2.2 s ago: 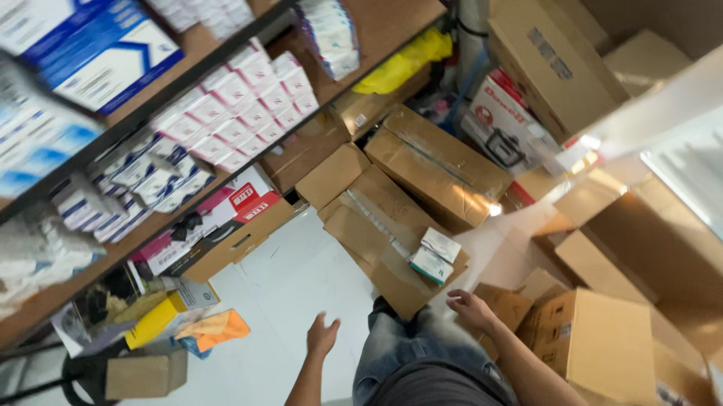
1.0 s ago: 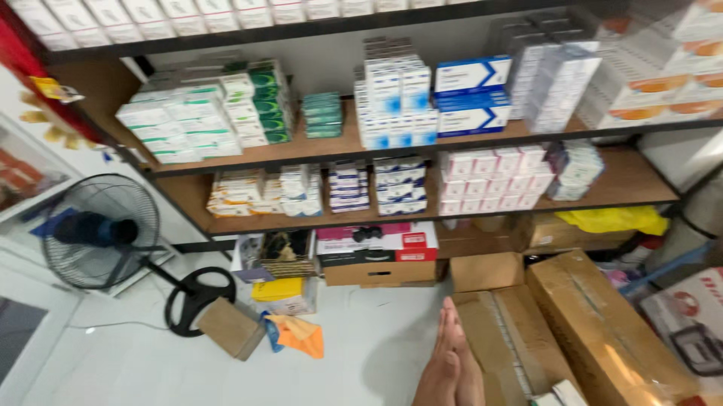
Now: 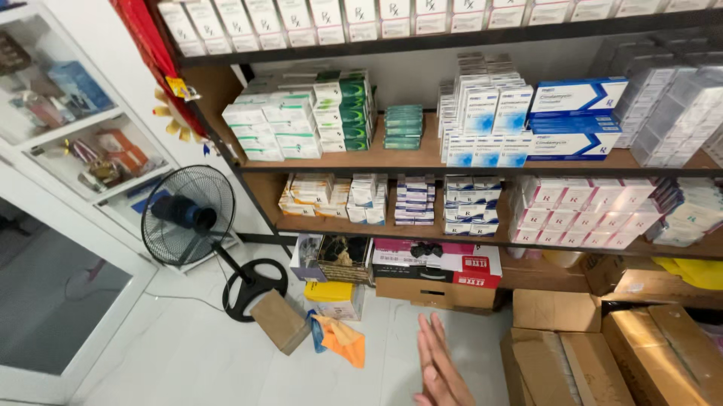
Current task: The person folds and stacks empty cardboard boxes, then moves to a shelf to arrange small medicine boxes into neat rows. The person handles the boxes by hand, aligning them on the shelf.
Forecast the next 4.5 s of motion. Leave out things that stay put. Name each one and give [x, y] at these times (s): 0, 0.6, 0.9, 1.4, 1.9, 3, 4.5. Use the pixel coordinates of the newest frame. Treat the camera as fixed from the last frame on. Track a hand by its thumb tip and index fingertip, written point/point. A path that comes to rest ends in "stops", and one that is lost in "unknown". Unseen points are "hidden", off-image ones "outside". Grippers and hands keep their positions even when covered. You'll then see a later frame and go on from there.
left hand: [424, 355]/[421, 314] [436, 352]/[380, 311] [436, 349]/[381, 308] [432, 358]/[424, 345] [434, 360]/[427, 354] [413, 321]/[412, 311] [397, 122]/[390, 105]
right hand: [423, 361]/[424, 320] [482, 327]/[502, 294] [485, 331]/[514, 294] [449, 350]/[445, 331] [439, 359]/[430, 350] [421, 321]/[415, 307] [418, 106]/[417, 93]

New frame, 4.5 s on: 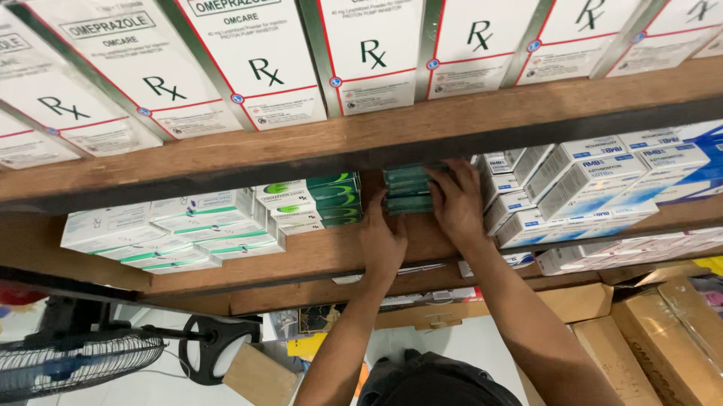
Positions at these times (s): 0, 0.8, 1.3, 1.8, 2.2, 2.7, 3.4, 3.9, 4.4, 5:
stack of teal medicine boxes: [408, 189] [411, 188] [412, 183] [416, 183] [419, 198] [421, 197] [418, 201] [419, 201] [411, 203] [419, 201]
left hand: [402, 216]/[384, 190] [379, 218]/[378, 193] [414, 217]/[396, 189] [412, 215]/[392, 200] [427, 233]/[395, 200] [418, 233]/[393, 192] [428, 238]/[393, 192] [424, 238]/[392, 196] stops
right hand: [433, 186]/[430, 168] [440, 217]/[431, 193] [432, 191]/[434, 164] [445, 194]/[441, 170] [442, 227]/[440, 201] [446, 228]/[443, 205] [446, 232]/[441, 209] [438, 210]/[444, 177] [428, 180]/[422, 157] [451, 225]/[445, 205]

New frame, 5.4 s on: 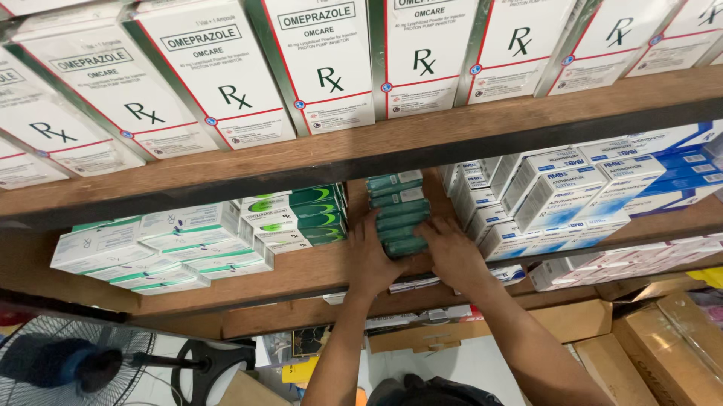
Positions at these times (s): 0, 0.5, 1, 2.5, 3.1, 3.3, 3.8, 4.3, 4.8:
left hand: [409, 260]/[379, 212] [407, 252]/[372, 212] [404, 252]/[367, 214] [416, 258]/[374, 211] [414, 256]/[368, 211] [406, 258]/[366, 209] [409, 256]/[368, 208] [383, 274]/[360, 225] [398, 252]/[394, 221]
right hand: [436, 255]/[418, 232] [404, 189]/[403, 173] [402, 177]/[403, 156] [394, 195]/[395, 171] [387, 192]/[386, 160] [405, 221]/[402, 175] [430, 278]/[410, 239] [426, 275]/[404, 236] [414, 254]/[419, 199]

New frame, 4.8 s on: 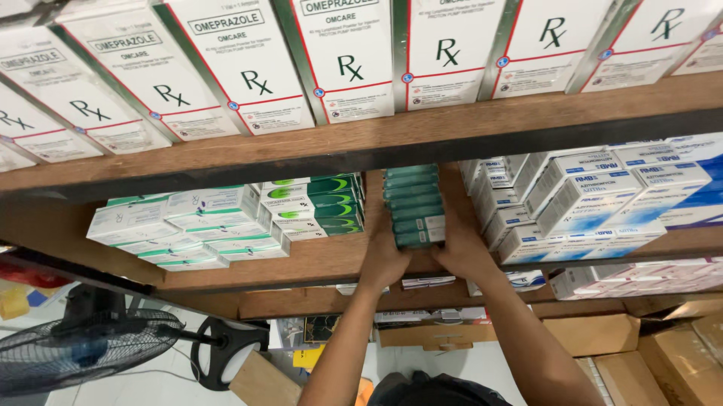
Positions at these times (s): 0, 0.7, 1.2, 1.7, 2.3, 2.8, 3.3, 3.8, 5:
stack of teal medicine boxes: [415, 209] [412, 201] [411, 202] [413, 203] [411, 201] [412, 214] [404, 244] [318, 249] [318, 252]
left hand: [415, 244]/[412, 212] [404, 240]/[381, 205] [402, 239]/[386, 218] [403, 241]/[387, 219] [404, 241]/[383, 216] [410, 249]/[387, 228] [399, 267]/[379, 237] [312, 267]/[296, 242] [304, 277]/[289, 245]
right hand: [431, 247]/[440, 191] [446, 235]/[448, 189] [450, 230]/[447, 204] [448, 226]/[443, 209] [426, 231]/[442, 200] [441, 246]/[441, 214] [432, 256]/[425, 220] [427, 220]/[425, 190] [341, 265]/[333, 229]

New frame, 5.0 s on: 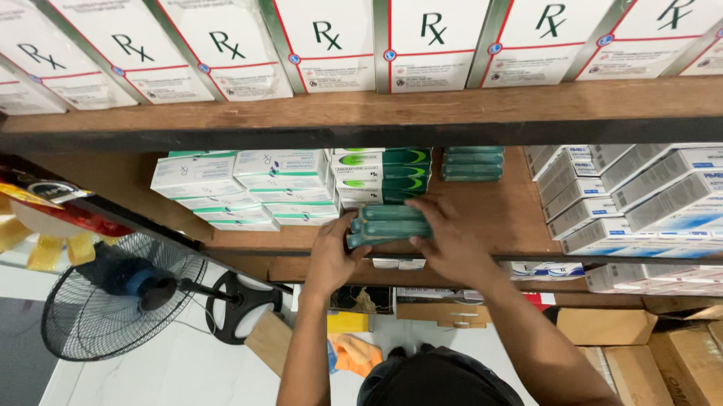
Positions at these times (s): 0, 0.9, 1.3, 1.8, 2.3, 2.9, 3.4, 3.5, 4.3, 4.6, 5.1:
stack of teal medicine boxes: [389, 224] [383, 220] [386, 222] [375, 222] [379, 222] [384, 219] [383, 220] [376, 219] [391, 216] [388, 212] [384, 210]
left hand: [368, 248]/[354, 213] [374, 246]/[351, 211] [376, 246]/[357, 213] [375, 246]/[358, 213] [375, 244]/[358, 216] [379, 243]/[359, 218] [376, 247]/[355, 211] [371, 243]/[344, 209] [399, 230]/[374, 194] [395, 227]/[372, 192] [389, 226]/[362, 183]
right hand: [416, 240]/[412, 202] [478, 187]/[480, 157] [490, 205]/[486, 164] [393, 236]/[381, 194] [461, 140]/[459, 129] [483, 176]/[483, 146] [412, 234]/[394, 187] [401, 230]/[382, 185] [463, 132]/[470, 109] [462, 147]/[469, 115] [461, 243]/[464, 174]

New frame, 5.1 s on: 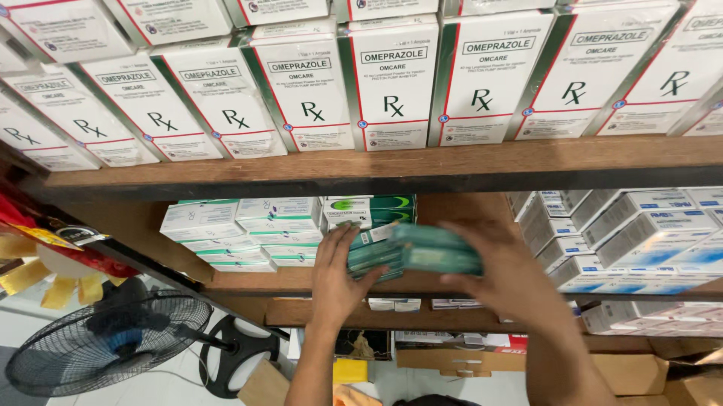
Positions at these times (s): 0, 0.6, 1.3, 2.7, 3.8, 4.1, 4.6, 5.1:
white and purple medicine box: [456, 303] [456, 303] [456, 303] [456, 303] [456, 303] [456, 303] [476, 311] [485, 327]
left hand: [382, 268]/[357, 228] [368, 267]/[329, 226] [339, 260]/[334, 237] [321, 252]/[348, 239] [378, 320]/[361, 305] [440, 343]/[438, 331] [466, 321]/[458, 292] [475, 378]/[457, 337]
right hand: [445, 281]/[444, 219] [383, 265]/[376, 218] [400, 259]/[407, 231] [425, 246]/[401, 243] [453, 308]/[444, 303] [449, 345]/[447, 338] [472, 319]/[491, 298] [489, 370]/[499, 328]

